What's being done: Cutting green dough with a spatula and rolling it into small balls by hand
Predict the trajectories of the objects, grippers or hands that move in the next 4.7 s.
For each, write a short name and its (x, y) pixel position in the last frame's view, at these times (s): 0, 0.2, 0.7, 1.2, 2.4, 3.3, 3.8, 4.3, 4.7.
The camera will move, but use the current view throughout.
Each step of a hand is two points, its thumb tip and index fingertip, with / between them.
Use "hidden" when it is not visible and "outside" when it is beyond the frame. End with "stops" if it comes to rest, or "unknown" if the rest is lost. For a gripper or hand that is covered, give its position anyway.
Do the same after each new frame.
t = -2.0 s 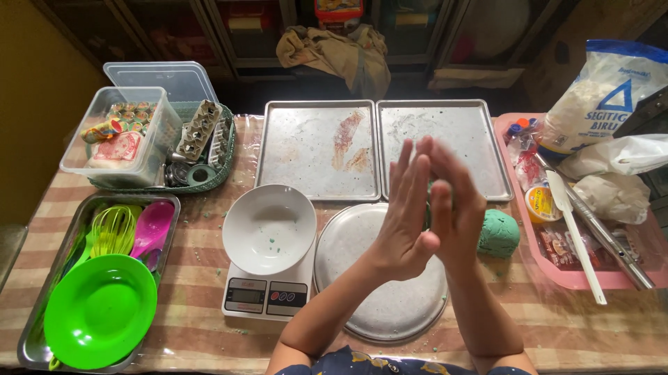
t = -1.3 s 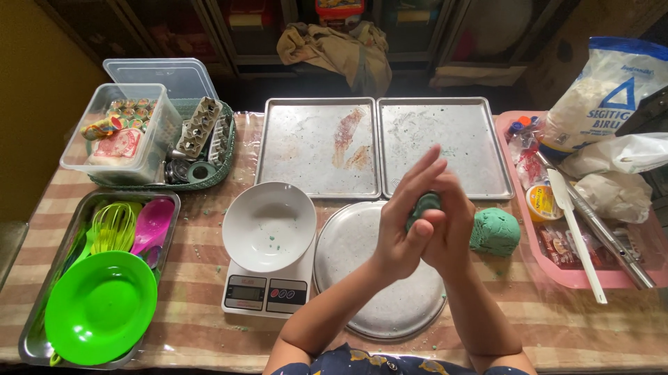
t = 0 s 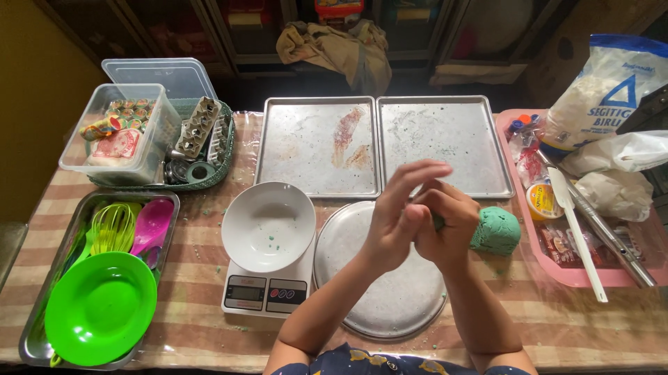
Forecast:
small piece of green dough: (436, 220) (425, 214) (387, 224) (424, 221) (410, 224) (405, 231) (408, 224) (422, 211) (396, 220)
left hand: (417, 212)/(447, 168) (453, 245)/(453, 173) (375, 175)/(392, 184) (404, 199)/(424, 156) (396, 191)/(402, 219) (411, 214)/(389, 231) (394, 217)/(394, 188) (406, 215)/(446, 190) (396, 204)/(394, 232)
right hand: (413, 208)/(410, 217) (439, 235)/(450, 184) (354, 263)/(362, 194) (450, 221)/(415, 202) (423, 229)/(408, 205) (424, 242)/(401, 200) (410, 231)/(384, 212) (429, 225)/(422, 208) (439, 234)/(436, 200)

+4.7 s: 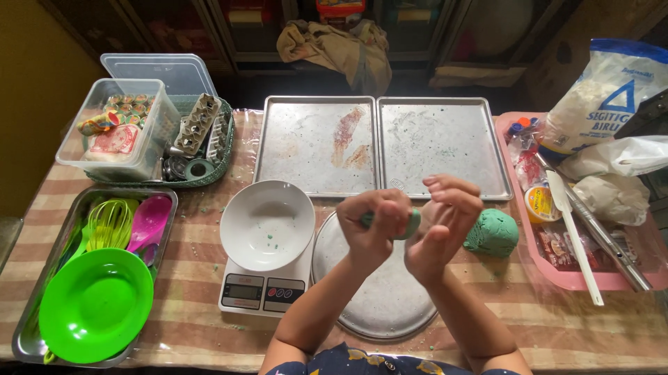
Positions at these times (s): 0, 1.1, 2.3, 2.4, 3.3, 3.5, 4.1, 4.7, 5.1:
small piece of green dough: (397, 222) (420, 238) (396, 213) (423, 208) (425, 214) (409, 228) (397, 214) (400, 206) (415, 210)
left hand: (397, 206)/(394, 234) (395, 211)/(412, 140) (381, 182)/(372, 167) (409, 186)/(400, 152) (370, 229)/(399, 136) (382, 177)/(412, 139) (390, 180)/(388, 171) (394, 205)/(399, 152) (398, 214)/(411, 144)
right hand: (439, 237)/(437, 203) (452, 248)/(409, 185) (423, 203)/(396, 152) (448, 185)/(431, 142) (420, 203)/(419, 167) (414, 207)/(389, 197) (410, 218)/(403, 153) (409, 202)/(381, 183) (393, 198)/(378, 190)

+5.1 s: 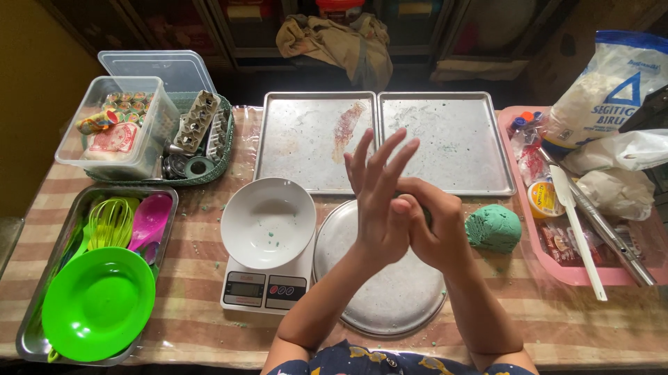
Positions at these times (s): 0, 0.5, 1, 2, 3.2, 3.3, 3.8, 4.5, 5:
small piece of green dough: (419, 208) (437, 213) (455, 218) (418, 204) (414, 210) (414, 215) (419, 214) (429, 198) (408, 208)
left hand: (402, 212)/(415, 141) (398, 198)/(441, 154) (454, 208)/(476, 183) (411, 183)/(427, 158) (333, 204)/(400, 134) (343, 179)/(393, 132) (439, 189)/(449, 184) (403, 195)/(419, 136) (373, 195)/(391, 128)
right hand: (397, 195)/(381, 187) (413, 199)/(396, 206) (546, 192)/(507, 176) (451, 178)/(412, 159) (387, 208)/(385, 189) (408, 196)/(386, 187) (445, 190)/(450, 160) (433, 198)/(444, 144) (410, 197)/(388, 164)

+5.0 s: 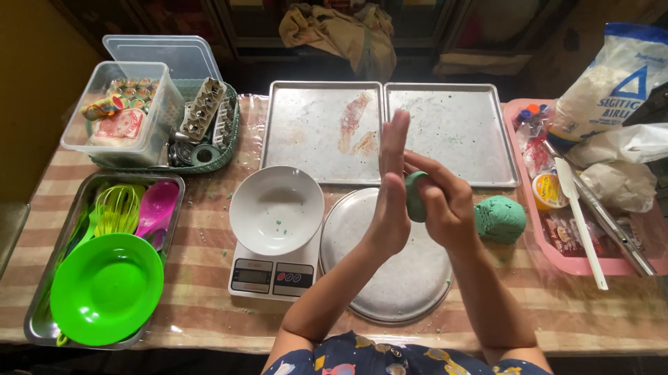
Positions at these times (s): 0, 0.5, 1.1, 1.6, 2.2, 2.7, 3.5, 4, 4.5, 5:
small piece of green dough: (419, 196) (440, 212) (417, 219) (405, 223) hidden hidden hidden (401, 224) (405, 219) (401, 216)
metal rolling pin: (599, 210) (599, 210) (599, 210) (599, 210) (599, 210) (599, 210) (599, 210) (599, 210) (590, 199) (597, 188)
left hand: (387, 181)/(404, 116) (479, 206)/(475, 192) (446, 188)/(444, 144) (374, 269)/(364, 223) (374, 266)/(364, 221) (371, 266)/(363, 222) (374, 268)/(364, 225) (401, 242)/(388, 207) (408, 240)/(413, 213) (417, 220)/(407, 211)
right hand: (421, 185)/(399, 153) (488, 180)/(478, 139) (456, 189)/(457, 147) (396, 203)/(384, 178) (391, 234)/(387, 203) (360, 220)/(365, 184) (353, 214)/(356, 181) (487, 188)/(480, 171) (621, 230)/(628, 222) (621, 229)/(633, 214)

